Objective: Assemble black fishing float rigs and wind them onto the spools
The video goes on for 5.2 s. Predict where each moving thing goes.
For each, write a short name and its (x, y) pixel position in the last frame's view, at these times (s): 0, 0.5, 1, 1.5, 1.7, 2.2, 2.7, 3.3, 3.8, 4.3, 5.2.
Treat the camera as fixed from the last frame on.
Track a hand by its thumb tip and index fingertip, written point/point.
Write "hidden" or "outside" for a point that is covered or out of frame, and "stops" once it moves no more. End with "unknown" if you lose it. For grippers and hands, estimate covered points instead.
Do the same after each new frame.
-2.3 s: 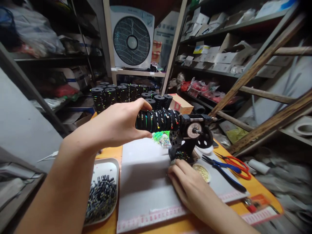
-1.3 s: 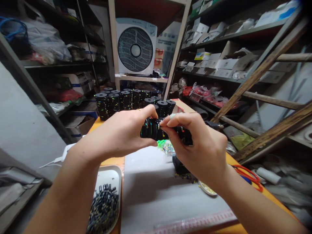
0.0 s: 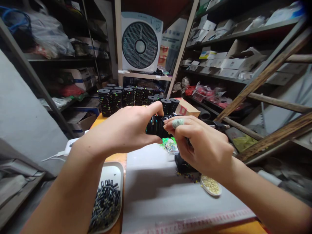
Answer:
row of black foam spools with colored beads: (160, 127) (164, 126) (167, 126) (168, 125) (167, 124) (159, 126) (155, 126) (159, 126) (153, 126) (152, 127) (155, 125)
left hand: (160, 138)/(163, 119) (161, 137)/(163, 120) (161, 140)/(162, 118) (169, 143)/(169, 110) (166, 143)/(168, 107) (150, 138)/(153, 114) (150, 142)/(149, 114) (146, 140)/(151, 113) (151, 141)/(153, 116) (149, 142)/(154, 116) (148, 139)/(154, 117)
right hand: (174, 135)/(172, 142) (176, 149)/(164, 145) (208, 186)/(206, 192) (208, 194)/(200, 196) (206, 195)/(198, 194) (209, 197)/(204, 191) (222, 196)/(214, 195) (200, 185)/(197, 184) (164, 118)/(158, 119) (165, 121)/(159, 120) (169, 150)/(151, 138)

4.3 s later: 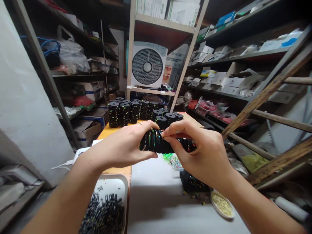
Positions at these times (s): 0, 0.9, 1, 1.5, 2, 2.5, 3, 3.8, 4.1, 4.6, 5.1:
row of black foam spools with colored beads: (161, 142) (164, 141) (165, 141) (166, 141) (166, 141) (168, 141) (163, 142) (162, 143) stops
left hand: (158, 156)/(162, 131) (156, 154)/(162, 133) (158, 154)/(162, 132) (158, 155)/(157, 129) (158, 155)/(156, 132) (156, 155)/(156, 133) (155, 155)/(157, 134) (154, 156)/(156, 135) (155, 155)/(157, 134) (155, 155)/(156, 136) (154, 154)/(155, 135)
right hand: (172, 138)/(168, 137) (177, 166)/(161, 153) (189, 173)/(169, 159) (191, 195)/(185, 196) (196, 200)/(190, 203) (189, 193)/(187, 191) (162, 133)/(172, 125) (162, 130)/(173, 126) (161, 132)/(172, 128) (160, 139)/(170, 138) (161, 143)/(166, 145)

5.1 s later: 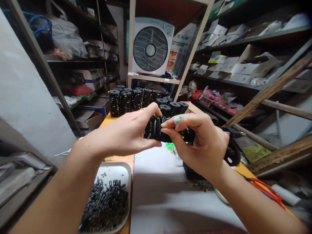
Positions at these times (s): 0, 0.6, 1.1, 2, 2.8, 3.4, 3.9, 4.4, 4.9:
row of black foam spools with colored beads: (167, 131) (172, 129) (174, 129) (173, 130) (168, 131) (166, 132) (165, 131) (167, 129) (174, 129)
right hand: (168, 131)/(175, 133) (207, 170)/(197, 163) (190, 182)/(185, 183) (184, 182)/(179, 183) (163, 116)/(159, 120) (163, 120)/(160, 125) (165, 126)/(159, 130) (166, 140)/(154, 135) (213, 195)/(202, 187)

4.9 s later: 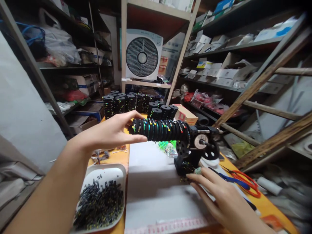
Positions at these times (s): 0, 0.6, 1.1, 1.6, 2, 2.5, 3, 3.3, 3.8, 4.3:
row of black foam spools with colored beads: (160, 130) (160, 131) (160, 131) (156, 130) (151, 129) (150, 129) (151, 129) (151, 130) (154, 126) (154, 130)
left hand: (148, 139)/(145, 122) (143, 138)/(144, 120) (143, 139)/(143, 119) (143, 136)/(143, 121) (143, 137)/(144, 122) (143, 138)/(142, 123) (142, 138)/(142, 122) (141, 140)/(141, 122) (141, 137)/(142, 122) (137, 115)/(140, 121)
right hand: (196, 185)/(188, 180) (197, 183)/(191, 185) (183, 180)/(179, 183) (164, 144)/(160, 145) (147, 120)/(141, 121) (145, 119)/(140, 120) (148, 121)/(142, 118) (148, 125)/(143, 127) (140, 143)/(133, 138) (153, 127)/(150, 120)

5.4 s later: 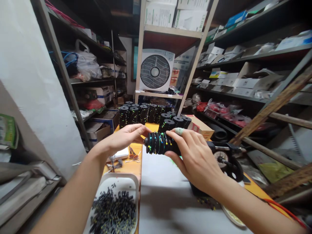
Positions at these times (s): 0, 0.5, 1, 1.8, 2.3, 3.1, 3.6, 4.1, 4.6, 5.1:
left hand: (151, 128)/(153, 135) (147, 159)/(155, 160) (152, 159)/(157, 165) (148, 139)/(159, 136) (153, 133)/(156, 133) (158, 139)/(157, 148) (157, 158)/(155, 132) (152, 154)/(153, 134) (152, 152)/(152, 134) (153, 151)/(153, 134)
right hand: (166, 152)/(167, 134) (169, 153)/(168, 139) (168, 155)/(168, 137) (164, 124)/(162, 126) (234, 141)/(216, 135) (225, 155)/(206, 139) (239, 166)/(222, 153) (213, 204)/(210, 207) (210, 196)/(206, 201) (160, 139)/(155, 140)

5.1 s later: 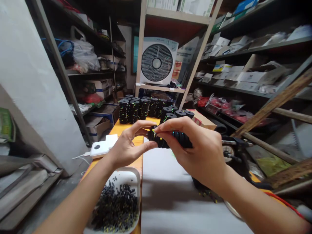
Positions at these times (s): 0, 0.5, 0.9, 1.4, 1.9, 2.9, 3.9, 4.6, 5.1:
row of black foam spools with colored beads: (173, 138) (172, 138) (172, 138) (171, 138) (171, 139) (173, 138) (183, 137) (187, 138) (186, 138)
left hand: (157, 144)/(156, 127) (157, 144)/(156, 127) (157, 144)/(156, 127) (157, 144)/(156, 127) (159, 151)/(156, 124) (156, 147)/(156, 126) (151, 133)/(158, 132) (157, 132)/(163, 135) (154, 133)/(159, 135)
right hand: (165, 131)/(160, 132) (164, 130)/(161, 131) (165, 132)/(160, 133) (166, 132)/(161, 132) (165, 135)/(161, 138) (159, 155)/(151, 150) (245, 212)/(227, 198) (245, 223)/(230, 207) (240, 225)/(224, 204)

